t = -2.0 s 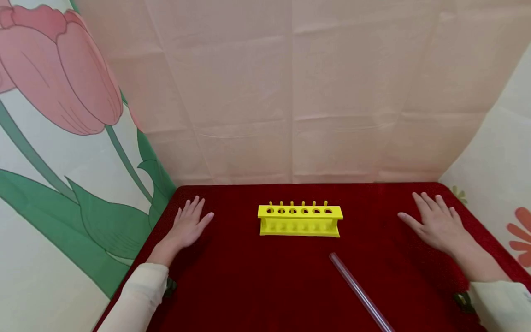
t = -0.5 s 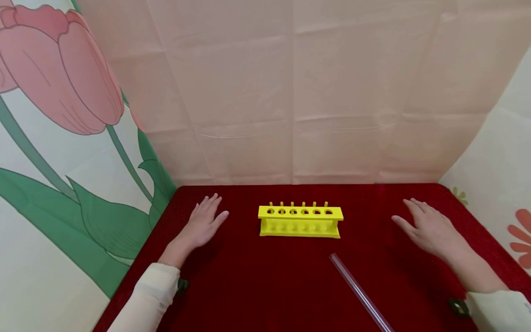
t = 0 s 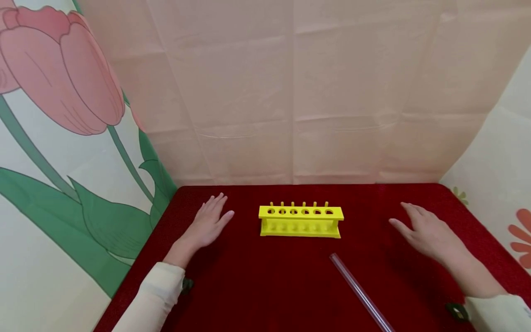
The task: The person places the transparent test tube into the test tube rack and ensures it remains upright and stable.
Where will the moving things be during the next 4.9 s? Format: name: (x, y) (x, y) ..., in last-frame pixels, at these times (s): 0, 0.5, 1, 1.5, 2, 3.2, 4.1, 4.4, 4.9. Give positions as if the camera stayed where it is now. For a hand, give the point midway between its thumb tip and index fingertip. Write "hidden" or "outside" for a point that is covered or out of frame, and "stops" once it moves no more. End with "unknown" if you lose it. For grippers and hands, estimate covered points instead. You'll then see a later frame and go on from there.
left hand: (239, 204) (244, 204) (247, 204) (252, 205) (256, 205) unknown
right hand: (407, 213) (402, 219) (396, 225) (391, 230) (385, 237) (373, 251) (363, 263) (362, 265) (360, 270)

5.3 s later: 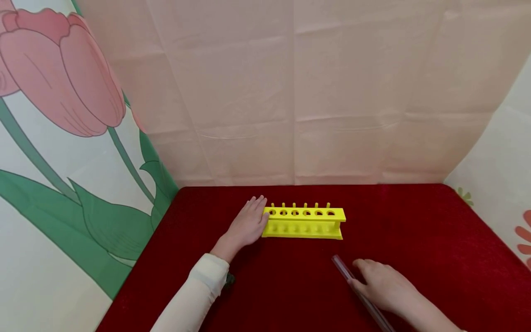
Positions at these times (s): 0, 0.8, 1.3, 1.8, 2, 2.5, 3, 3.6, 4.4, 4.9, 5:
transparent test tube: (364, 297) (364, 297) (364, 297) (365, 297) (365, 295) (370, 292) (372, 288) (374, 279) (372, 262) (368, 243) (368, 238)
right hand: (360, 275) (357, 283) (358, 285) (361, 284) (363, 283) (366, 281) (368, 273) (369, 262) (373, 250) (374, 238) (374, 233)

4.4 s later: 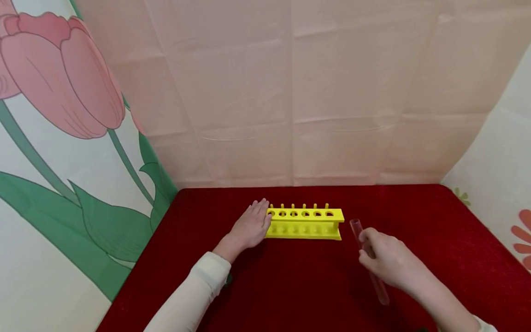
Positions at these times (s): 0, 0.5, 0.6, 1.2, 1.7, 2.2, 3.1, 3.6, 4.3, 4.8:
transparent test tube: (370, 262) (366, 243) (366, 238) (365, 223) (365, 217) (362, 212) (358, 206) (356, 201) (353, 196) (350, 192)
right hand: (371, 250) (372, 237) (372, 232) (374, 217) (374, 210) (372, 204) (368, 197) (365, 192) (361, 185) (360, 181)

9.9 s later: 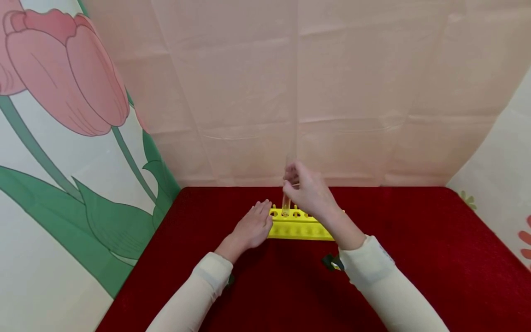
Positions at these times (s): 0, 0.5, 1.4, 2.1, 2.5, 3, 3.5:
transparent test tube: (288, 185) (283, 185) (277, 188) (276, 190) (275, 193) (274, 195) (274, 198)
right hand: (294, 178) (289, 179) (284, 181) (281, 183) (281, 186) (280, 189) (279, 191)

